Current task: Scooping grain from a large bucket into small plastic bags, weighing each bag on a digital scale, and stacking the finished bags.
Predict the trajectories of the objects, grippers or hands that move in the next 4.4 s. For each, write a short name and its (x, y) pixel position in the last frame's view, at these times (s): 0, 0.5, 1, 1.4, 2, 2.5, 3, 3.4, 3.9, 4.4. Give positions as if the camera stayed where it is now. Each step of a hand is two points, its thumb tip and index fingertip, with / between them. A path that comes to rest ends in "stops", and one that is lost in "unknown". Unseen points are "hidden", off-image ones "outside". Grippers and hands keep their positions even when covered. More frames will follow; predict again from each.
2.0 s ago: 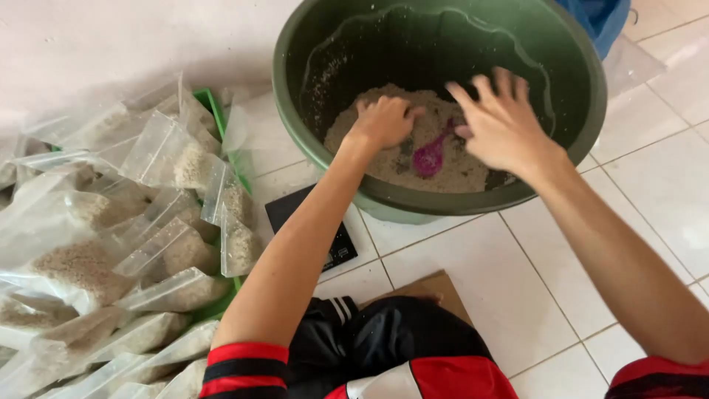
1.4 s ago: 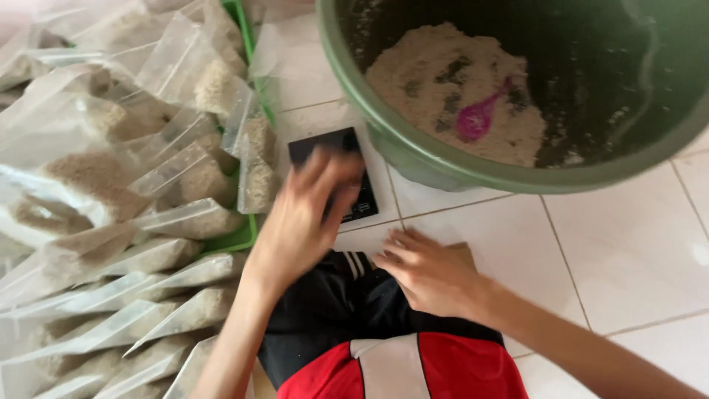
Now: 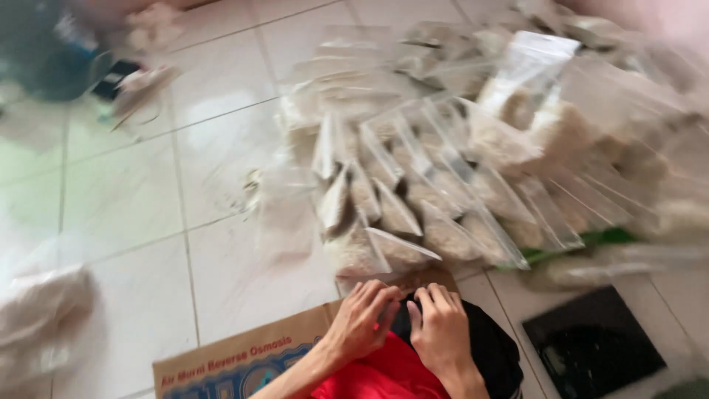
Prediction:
stack of empty plastic bags: (327, 109) (327, 109) (327, 109) (327, 109) (329, 100) (320, 99) (269, 92) (250, 22) (523, 6) (678, 297)
left hand: (394, 307)/(401, 294) (267, 224)/(237, 211) (290, 143)/(279, 136) (308, 110)/(274, 105) (307, 116)/(281, 110) (295, 110)/(277, 107) (250, 98)/(225, 87) (225, 39)/(184, 15) (444, 62)/(364, 18) (584, 338)/(518, 285)
right hand: (410, 306)/(415, 298) (400, 307)/(401, 300) (399, 307)/(401, 298) (398, 308)/(404, 309) (397, 305)/(399, 304) (395, 305)/(397, 302) (395, 306)/(395, 301) (391, 303)/(392, 298) (479, 275)/(491, 259) (652, 343)/outside

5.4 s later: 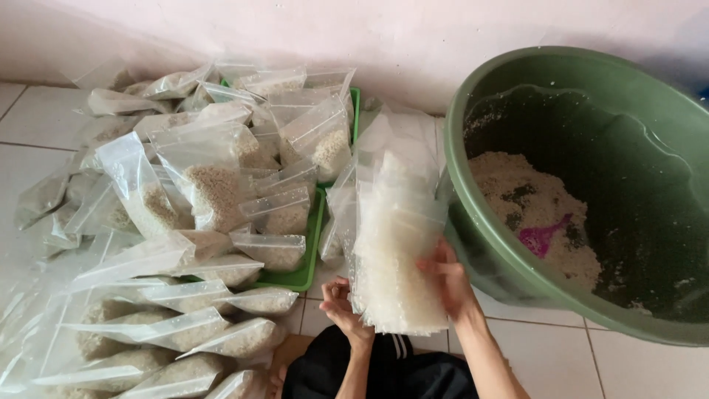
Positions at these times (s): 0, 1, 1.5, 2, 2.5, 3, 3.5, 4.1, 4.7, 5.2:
stack of empty plastic bags: (399, 249) (401, 172) stops
clear plastic zip bag: hidden hidden hidden hidden hidden (396, 184) (403, 195) (403, 277) (407, 266) (424, 296)
left hand: (324, 309)/(351, 284) (359, 273)/(347, 261) (368, 275)/(351, 265) (371, 281)/(364, 272) (401, 224)/(399, 211) (380, 199)/(379, 170) (400, 221)/(390, 212) (418, 280)/(385, 211) (447, 306)/(421, 254) (413, 320)/(416, 298)
right hand: (418, 267)/(416, 229) (408, 183)/(442, 163) (546, 344)/(583, 350) (667, 307)/(661, 314) (415, 297)/(419, 280) (411, 299)/(403, 285) (411, 278)/(416, 262) (409, 300)/(399, 277) (426, 275)/(422, 262) (442, 308)/(427, 281)

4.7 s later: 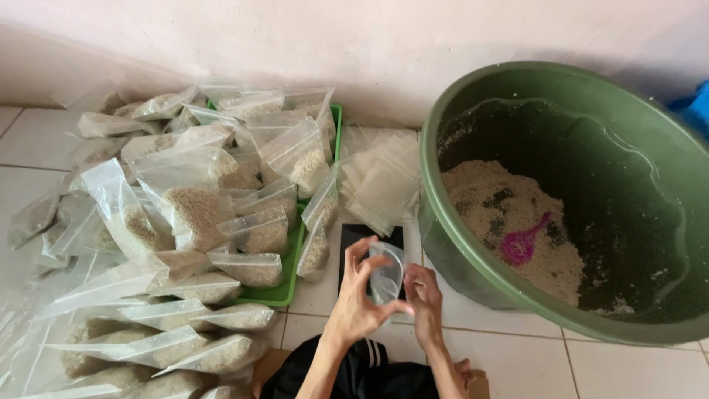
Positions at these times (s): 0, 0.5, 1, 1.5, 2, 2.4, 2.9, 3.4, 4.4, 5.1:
large green plastic basin: (571, 202) (571, 202) (571, 202) (571, 202) (571, 202) (596, 189) (575, 192) stops
purple plastic scoop: (521, 244) (521, 244) (521, 244) (521, 244) (521, 244) (521, 244) (521, 244) (509, 250) (503, 216) (488, 256)
clear plastic zip bag: (385, 275) (400, 304) (395, 289) (394, 283) (397, 249) (533, 175) (543, 158) (530, 163) (523, 155) (518, 147)
left hand: (419, 314)/(394, 264) (390, 328)/(391, 306) (393, 327)/(384, 311) (405, 316)/(393, 267) (413, 273)/(389, 225) (543, 197)/(524, 128) (534, 185)/(538, 125) (524, 190)/(527, 136) (520, 181)/(519, 132) (508, 178)/(522, 117)
right hand: (407, 282)/(404, 270) (417, 316)/(403, 289) (419, 299)/(412, 271) (416, 297)/(412, 263) (512, 266)/(522, 240) (511, 270)/(545, 287) (546, 230)/(556, 237) (520, 227)/(518, 212) (526, 211)/(522, 214) (502, 254)/(503, 248)

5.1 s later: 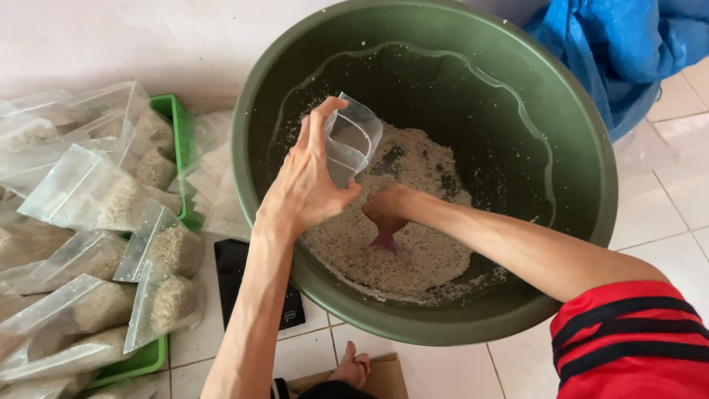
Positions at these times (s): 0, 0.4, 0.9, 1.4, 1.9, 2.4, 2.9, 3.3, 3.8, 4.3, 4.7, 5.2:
purple plastic scoop: (384, 239) (379, 245) (460, 187) (428, 166) (449, 128) (407, 131) (367, 212) (397, 236) (467, 160) (396, 140) (439, 189) (388, 252)
clear plastic zip bag: (349, 144) (360, 149) (380, 169) (392, 184) (360, 150) (355, 143) (354, 143) (365, 147) (376, 165) (377, 166) (370, 160) (362, 158)
left hand: (350, 185)/(342, 102) (357, 189)/(359, 118) (380, 208)/(369, 127) (390, 217)/(381, 142) (361, 184)/(334, 118) (359, 176)/(324, 106) (360, 179)/(323, 103) (370, 186)/(339, 103) (374, 200)/(354, 114) (378, 201)/(354, 116) (372, 195)/(352, 114) (366, 186)/(351, 113)
right hand: (394, 239)/(395, 229) (396, 225)/(402, 231) (504, 181)/(518, 193) (468, 146)/(494, 167) (469, 100)/(479, 110) (423, 139)/(426, 140) (376, 201)/(387, 201) (432, 225)/(436, 222) (524, 145)/(554, 179) (464, 132)/(473, 146) (463, 173)/(469, 182) (408, 246)/(418, 242)

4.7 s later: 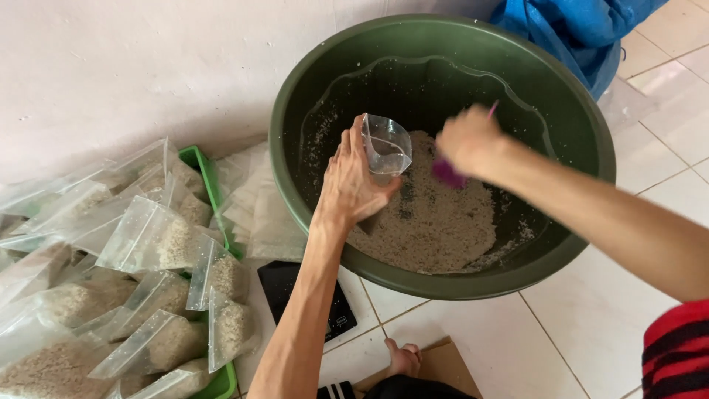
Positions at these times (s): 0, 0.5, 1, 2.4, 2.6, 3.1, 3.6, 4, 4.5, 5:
purple plastic scoop: (449, 170) (414, 239) (435, 206) (389, 192) (386, 216) (427, 190) (412, 106) (391, 110) (420, 217) (410, 247)
clear plastic zip bag: (385, 151) (380, 148) (379, 147) (364, 137) (366, 138) (372, 144) (378, 153) (377, 150) stops
left hand: (394, 179)/(362, 116) (388, 170)/(363, 113) (380, 170)/(361, 119) (372, 161)/(344, 104) (372, 161)/(348, 106) (377, 167)/(355, 109) (381, 171)/(362, 116) (382, 171)/(359, 114) (391, 166)/(375, 110) (390, 158)/(370, 109)
right hand: (467, 150)/(474, 157) (432, 228)/(440, 223) (468, 196)/(481, 204) (410, 184)/(410, 188) (388, 210)/(399, 204) (460, 183)/(463, 184) (450, 79)/(477, 82) (442, 85)/(456, 120) (437, 201)/(441, 201) (423, 244)/(415, 240)

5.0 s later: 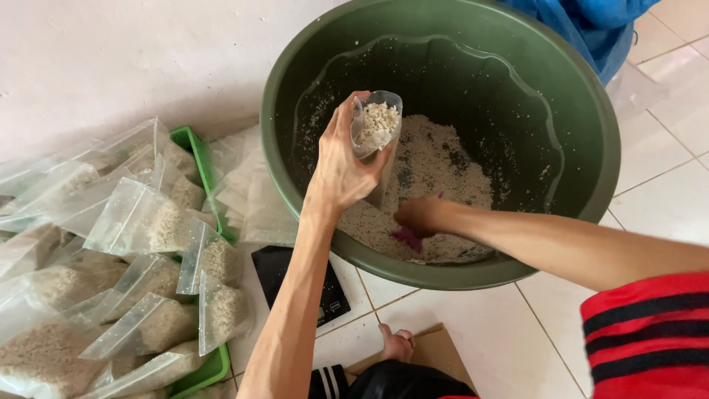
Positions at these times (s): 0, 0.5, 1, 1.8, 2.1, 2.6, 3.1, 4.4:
clear plastic zip bag: (378, 133) (384, 131) (394, 106) (376, 91) (388, 98) (374, 90) (386, 100) (421, 60)
left hand: (390, 145)/(370, 92) (402, 153)/(377, 95) (394, 144)/(373, 99) (333, 125)/(340, 125) (357, 122)/(360, 129) (335, 122)/(339, 125) (348, 129)/(357, 131) (376, 131)/(366, 121)
right hand: (422, 233)/(413, 228) (372, 190)/(360, 163) (364, 180)/(368, 108) (404, 114)/(403, 114) (400, 121)/(393, 128) (413, 101)/(411, 109) (365, 188)/(358, 120) (393, 133)/(402, 85)

